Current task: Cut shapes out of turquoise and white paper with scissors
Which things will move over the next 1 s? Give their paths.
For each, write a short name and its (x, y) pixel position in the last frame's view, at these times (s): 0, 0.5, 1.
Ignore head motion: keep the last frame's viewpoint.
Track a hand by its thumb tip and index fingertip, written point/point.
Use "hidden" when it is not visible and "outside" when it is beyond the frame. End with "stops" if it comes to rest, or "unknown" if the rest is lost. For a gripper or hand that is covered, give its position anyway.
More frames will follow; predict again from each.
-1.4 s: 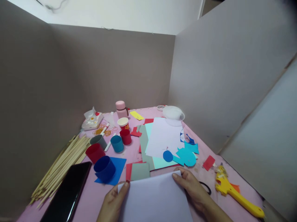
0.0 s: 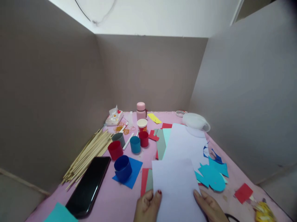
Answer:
white paper sheet: (178, 198) (180, 205) (180, 206)

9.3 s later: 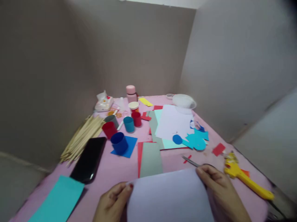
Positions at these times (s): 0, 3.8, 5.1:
white paper sheet: (169, 199) (167, 209) (166, 214)
right hand: (196, 170)/(196, 176) (185, 175)/(186, 183) (185, 177)/(188, 185)

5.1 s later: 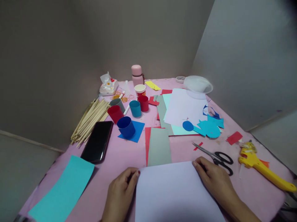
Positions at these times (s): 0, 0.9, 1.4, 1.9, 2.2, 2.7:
white paper sheet: (174, 194) (172, 188) (173, 187) (173, 191) (179, 193) (177, 193)
left hand: (138, 172)/(140, 176) (137, 172)/(137, 172) (139, 171)/(138, 170) (140, 171)/(140, 173) (147, 172)/(165, 168) (167, 190)/(170, 169)
right hand: (194, 163)/(196, 170) (196, 158)/(197, 167) (195, 159)/(196, 167) (194, 158)/(194, 164) (194, 159)/(194, 164) (196, 157)/(193, 153)

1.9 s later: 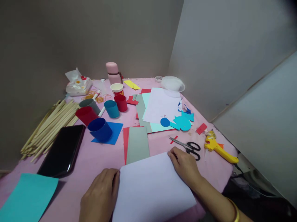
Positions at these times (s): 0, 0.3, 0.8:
left hand: (118, 177)/(119, 179) (125, 176)/(144, 168) (147, 189)/(149, 167)
right hand: (171, 153)/(171, 158) (171, 153)/(171, 158) (172, 152)/(170, 149)

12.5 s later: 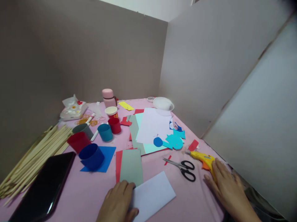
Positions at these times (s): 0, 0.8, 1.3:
white paper sheet: (152, 195) (143, 156) hidden
left hand: (131, 209)/(137, 192) (133, 161)/(135, 160) unknown
right hand: (208, 175)/(212, 163) (150, 158)/(145, 163) (155, 156)/(151, 158)

